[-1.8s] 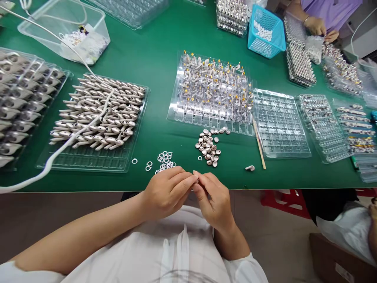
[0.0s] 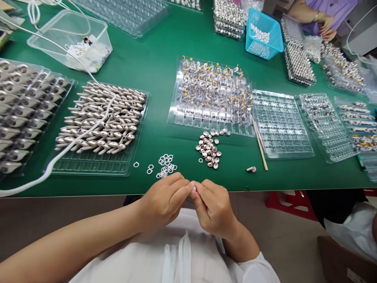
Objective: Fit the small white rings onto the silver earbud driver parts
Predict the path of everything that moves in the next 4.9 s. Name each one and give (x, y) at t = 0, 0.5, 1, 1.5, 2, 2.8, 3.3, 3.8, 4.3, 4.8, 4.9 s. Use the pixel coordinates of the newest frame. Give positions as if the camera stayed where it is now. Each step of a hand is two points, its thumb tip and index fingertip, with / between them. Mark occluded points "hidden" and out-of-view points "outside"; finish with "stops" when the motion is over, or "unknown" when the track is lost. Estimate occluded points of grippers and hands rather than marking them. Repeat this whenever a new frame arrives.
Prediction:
white and silver earbud: (194, 189) (195, 189) (195, 187) (194, 184) (197, 183) (196, 194) (195, 192) (196, 195) (197, 195) (196, 198) (195, 198)
left hand: (185, 195)/(199, 189) (183, 196)/(198, 191) (186, 194)/(199, 189) (185, 188)/(198, 185) (190, 187)/(200, 181) (195, 197)/(190, 185) (197, 191)/(194, 196) (197, 193)/(193, 197) (198, 193)/(196, 198) (195, 199)/(196, 187) (195, 200)/(195, 188)
right hand: (196, 194)/(191, 195) (196, 197)/(190, 191) (196, 196)/(191, 186) (195, 190)/(190, 181) (199, 190)/(196, 178) (199, 200)/(195, 185) (196, 200)/(194, 183) (194, 200)/(191, 185) (197, 201)/(193, 185) (198, 205)/(193, 188) (198, 205)/(192, 190)

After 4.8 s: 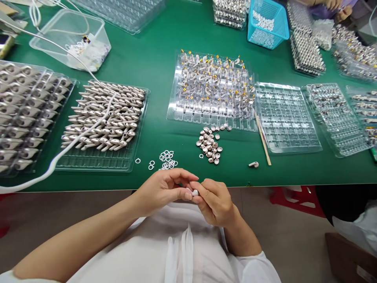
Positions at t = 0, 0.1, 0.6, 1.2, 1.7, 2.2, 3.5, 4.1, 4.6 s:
white and silver earbud: (195, 193) (195, 193) (195, 195) (196, 198) (199, 190) (199, 190) (195, 190) (193, 185) (193, 181)
left hand: (194, 193)/(196, 182) (194, 194)/(195, 183) (196, 197)/(193, 186) (193, 202)/(206, 189) (190, 193)/(197, 192) (189, 194)/(199, 190) unknown
right hand: (197, 199)/(192, 183) (197, 200)/(191, 185) (197, 202)/(190, 187) (199, 205)/(193, 196) (199, 197)/(195, 183) (200, 195)/(195, 181) (197, 195)/(193, 200) (194, 192)/(189, 188) (194, 186)/(189, 181)

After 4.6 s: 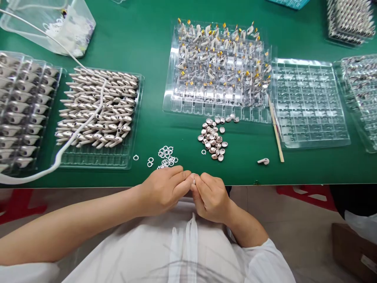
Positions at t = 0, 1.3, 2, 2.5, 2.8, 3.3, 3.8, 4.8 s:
white and silver earbud: (194, 182) (196, 180) (195, 208) (185, 191) (186, 189) stops
left hand: (187, 185)/(197, 183) (186, 184)/(200, 181) (183, 210)/(196, 207) (183, 194)/(186, 187) (183, 192)/(185, 188) (185, 191)/(185, 190) (186, 190)/(185, 193) (185, 190)/(188, 193)
right hand: (195, 187)/(190, 181) (198, 187)/(194, 176) (192, 211)/(189, 212) (187, 194)/(183, 190) (187, 192)/(184, 191) (189, 189)/(187, 196) stops

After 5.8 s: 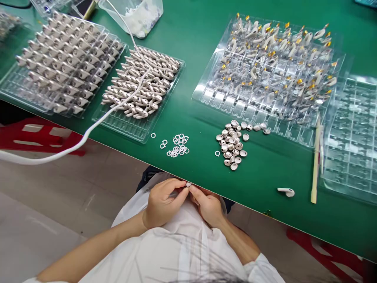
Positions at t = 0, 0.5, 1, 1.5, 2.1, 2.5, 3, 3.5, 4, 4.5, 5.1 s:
white and silver earbud: (188, 185) (188, 184) (188, 184) (189, 184) (189, 186) (189, 188) (189, 188) (186, 195) (198, 202) (214, 194) (273, 187)
left hand: (186, 185)/(186, 187) (186, 189)/(188, 187) (188, 188)/(186, 187) (189, 189)/(185, 188) (189, 188)/(185, 189) (186, 190)/(185, 189) (185, 189)/(184, 190) (182, 198)/(183, 197) (186, 207)/(195, 216) (205, 189)/(217, 201) (216, 179)/(225, 166)
right hand: (192, 188)/(189, 194) (192, 186)/(185, 187) (191, 188)/(185, 188) (192, 187)/(186, 200) (191, 187)/(184, 198) (191, 188)/(184, 199) (192, 187)/(183, 201) (188, 199)/(181, 190) (198, 215)/(198, 196) (213, 206)/(220, 189) (271, 193)/(272, 181)

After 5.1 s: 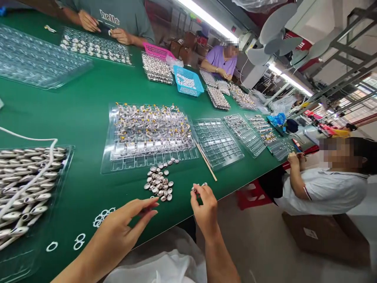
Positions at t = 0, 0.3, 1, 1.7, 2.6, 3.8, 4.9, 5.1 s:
earbud with orange tab: hidden hidden hidden (147, 130) (152, 206) (158, 207) (154, 210) (152, 210)
left hand: (156, 215)/(159, 202) (152, 207)/(156, 196) (153, 208)/(140, 225) (145, 207)/(153, 202) (150, 214)/(153, 211) (149, 214)/(156, 208) (147, 210)/(150, 212) (146, 211)/(149, 212)
right hand: (195, 193)/(192, 186) (199, 191)/(198, 182) (180, 181)/(178, 187) (142, 132)/(146, 129) (159, 207)/(159, 208) (158, 213)/(157, 214) (154, 205)/(157, 210) (154, 204)/(157, 209)

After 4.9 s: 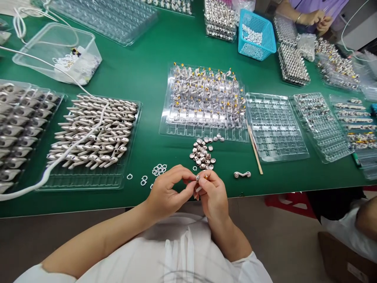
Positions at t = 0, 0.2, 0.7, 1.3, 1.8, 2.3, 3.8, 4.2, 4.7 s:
earbud with orange tab: (199, 182) (197, 183) (196, 184) (196, 189) (197, 189) (195, 189) (210, 199) (212, 196) (203, 190)
round silver earbud cap: hidden hidden hidden hidden hidden hidden (193, 157) (190, 162) (194, 177)
left hand: (194, 181)/(196, 183) (192, 181)/(195, 183) (190, 182)/(194, 184) (188, 185)/(193, 187) (189, 184)/(193, 188) (186, 184)/(191, 189) (192, 158)/(191, 159) (188, 166)/(188, 169) (195, 181)/(196, 176)
right hand: (200, 178)/(201, 183) (199, 177)/(200, 182) (198, 179)/(198, 182) (198, 182)/(196, 187) (197, 182)/(196, 191) (195, 184)/(193, 189) (209, 193)/(209, 196) (212, 189)/(211, 193) (200, 193)/(196, 191)

